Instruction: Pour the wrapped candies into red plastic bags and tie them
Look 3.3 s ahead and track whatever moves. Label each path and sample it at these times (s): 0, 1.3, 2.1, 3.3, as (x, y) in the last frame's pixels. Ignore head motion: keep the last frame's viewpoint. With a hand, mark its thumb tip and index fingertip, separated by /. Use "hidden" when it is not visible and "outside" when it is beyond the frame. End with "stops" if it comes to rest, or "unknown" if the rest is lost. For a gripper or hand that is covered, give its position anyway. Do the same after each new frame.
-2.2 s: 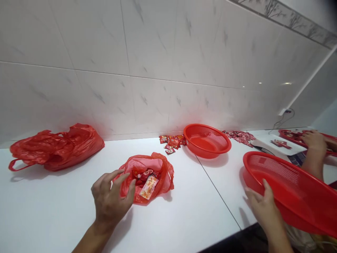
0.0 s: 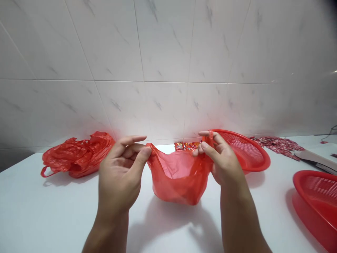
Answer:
red plastic bag: (179, 177) (182, 199) (175, 200) (161, 215)
left hand: (151, 145)/(147, 138) (172, 169)/(176, 155) (181, 170)/(190, 160) (181, 175)/(180, 153)
right hand: (205, 141)/(201, 134) (177, 166)/(175, 185) (186, 164)/(179, 171) (170, 164)/(176, 175)

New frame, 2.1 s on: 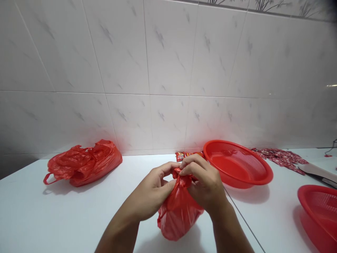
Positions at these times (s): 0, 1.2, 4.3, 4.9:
red plastic bag: (179, 209) (165, 224) hidden hidden
left hand: (185, 179)/(192, 170) (184, 185)/(183, 162) unknown
right hand: (189, 174)/(182, 180) (173, 173)/(179, 184) (181, 171)/(180, 175) (187, 175)/(183, 183)

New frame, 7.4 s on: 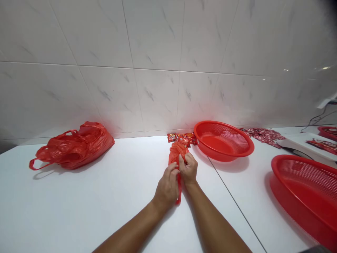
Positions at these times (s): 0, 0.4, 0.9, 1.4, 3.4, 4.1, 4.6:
red plastic bag: (178, 157) (155, 156) (155, 162) hidden hidden (164, 169) (154, 181)
left hand: (175, 179)/(181, 175) (154, 167)/(157, 164) (163, 171)/(156, 164) unknown
right hand: (181, 156)/(185, 166) (174, 161)/(177, 170) (180, 161)/(183, 158) (123, 210)/(127, 209) unknown

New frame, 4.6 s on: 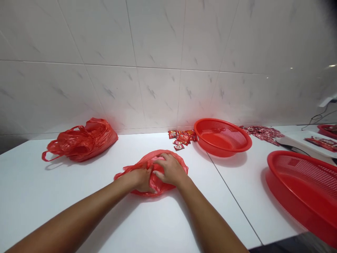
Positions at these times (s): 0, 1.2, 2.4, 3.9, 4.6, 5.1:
red plastic bag: (155, 173) (155, 177) (161, 176) (153, 167) (146, 155) (172, 170)
handful of red wrapped candies: (181, 141) (181, 141) (186, 147) (161, 165) hidden hidden
right hand: (155, 174)/(154, 165) (158, 181)/(160, 161) (182, 146)/(183, 148) (182, 155)/(179, 146) (187, 115)/(187, 125) (155, 154)/(159, 140)

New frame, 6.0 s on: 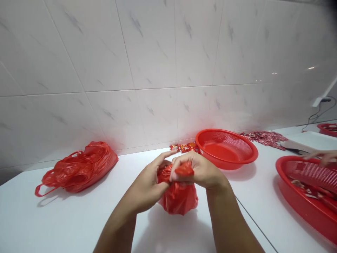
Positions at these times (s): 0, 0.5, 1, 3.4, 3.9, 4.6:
red plastic bag: (178, 193) (167, 211) (164, 184) hidden hidden hidden
red plastic bag: hidden hidden hidden hidden (80, 129) (139, 205)
left hand: (176, 182)/(174, 150) (163, 159)/(170, 169) (145, 171)/(145, 178) unknown
right hand: (171, 176)/(175, 179) (172, 164)/(158, 170) (191, 167)/(195, 173) (174, 176)/(176, 182) (173, 173)/(176, 178) (173, 177)/(170, 177)

